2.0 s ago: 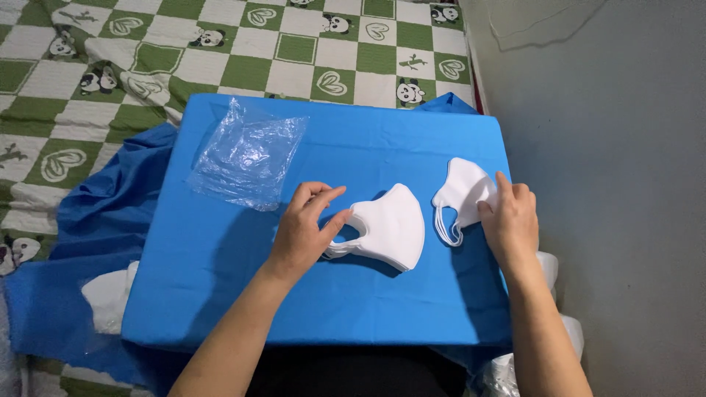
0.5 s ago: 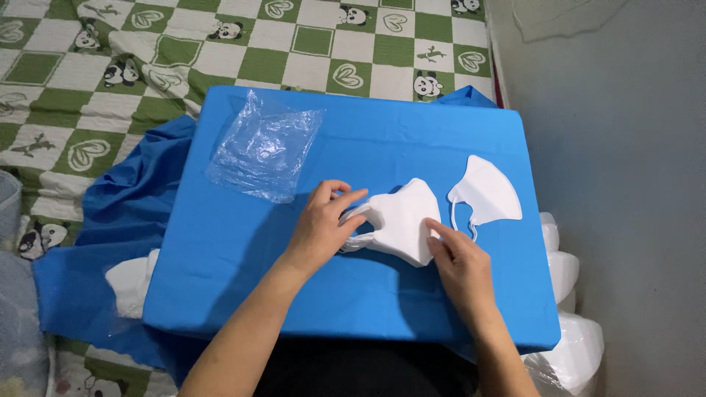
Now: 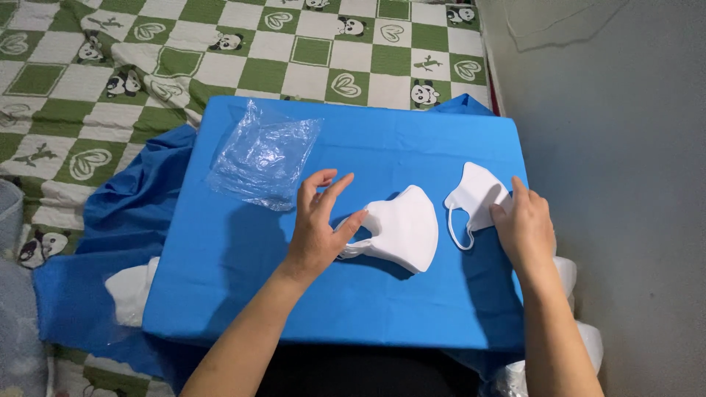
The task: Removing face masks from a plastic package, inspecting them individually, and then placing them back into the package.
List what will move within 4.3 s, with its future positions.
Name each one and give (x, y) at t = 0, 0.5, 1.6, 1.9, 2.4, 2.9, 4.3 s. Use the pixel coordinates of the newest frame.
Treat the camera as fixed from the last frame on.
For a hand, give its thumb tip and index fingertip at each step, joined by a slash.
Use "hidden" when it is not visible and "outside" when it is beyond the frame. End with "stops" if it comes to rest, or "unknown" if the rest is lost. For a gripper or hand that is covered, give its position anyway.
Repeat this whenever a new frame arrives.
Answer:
stack of white face masks: (402, 229) (402, 229) (402, 229) (402, 229) (401, 231) (405, 232) (409, 267)
white face mask: (479, 196) (476, 196) (415, 219) (410, 227) (405, 230) hidden hidden
left hand: (367, 213)/(353, 176) (370, 219)/(370, 197) (370, 224)/(363, 183) (359, 210)/(363, 191) (365, 212)/(361, 193) (414, 225)/(384, 202) (392, 272)/(400, 251)
right hand: (496, 208)/(519, 179) (498, 203)/(504, 193) (447, 236)/(451, 212) (440, 242)/(455, 210) (437, 239)/(452, 215) (418, 245)/(445, 216) (415, 288)/(443, 239)

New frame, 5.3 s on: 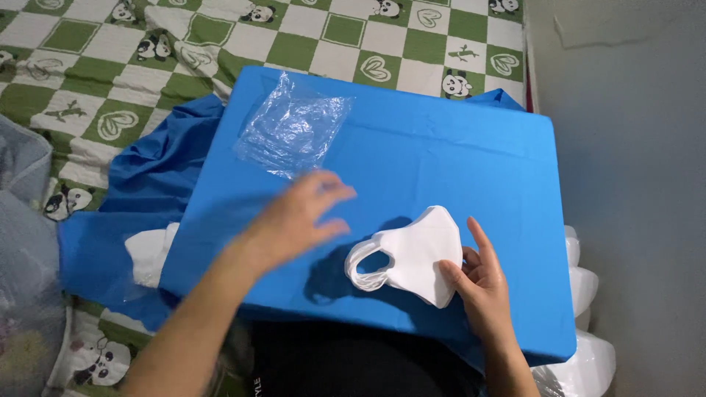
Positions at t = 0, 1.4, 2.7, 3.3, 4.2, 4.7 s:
stack of white face masks: (419, 256) (421, 239) (402, 211) (403, 207) (391, 146) (400, 158)
clear plastic bag: (292, 127) (418, 182) (408, 176) (408, 175) (384, 155) (395, 171)
left hand: (346, 229)/(354, 193) (407, 215)/(407, 207) (398, 208)/(369, 171) (373, 201)/(394, 172) (374, 219)/(388, 170) (389, 215)/(397, 165)
right hand: (445, 263)/(471, 221) (433, 242)/(439, 217) (430, 236)/(403, 206) (419, 233)/(392, 194) (391, 179)/(388, 161) (412, 208)/(405, 179)

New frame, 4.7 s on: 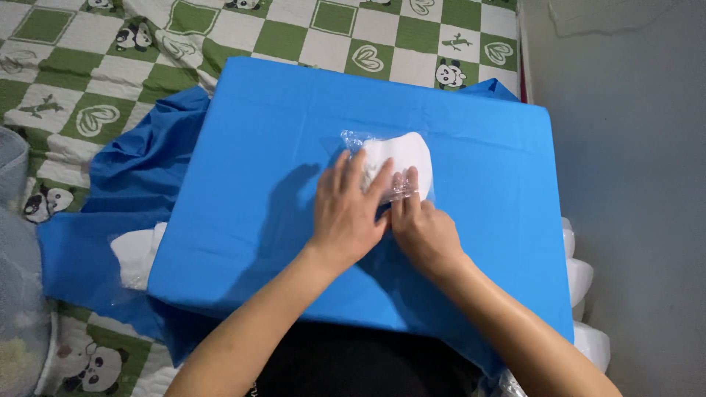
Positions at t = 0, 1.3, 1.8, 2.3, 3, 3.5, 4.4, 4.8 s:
stack of white face masks: (399, 165) (406, 176) (411, 196) (407, 193) (413, 191) (412, 193) (406, 195) (406, 195)
clear plastic bag: (390, 169) (401, 176) (401, 194) (395, 192) (399, 196) (399, 201) (400, 205) (396, 198)
left hand: (385, 214)/(392, 163) (387, 222)/(364, 181) (389, 241)/(400, 229) (395, 249)/(386, 189) (403, 230)/(413, 180) (411, 222)/(418, 180) (365, 228)/(375, 231) (374, 253)/(366, 239)
right hand: (408, 207)/(400, 177) (422, 223)/(410, 193) (417, 266)/(423, 242) (405, 253)/(411, 222) (398, 271)/(412, 233) (378, 304)/(399, 264) (441, 266)/(428, 254) (443, 233)/(434, 231)

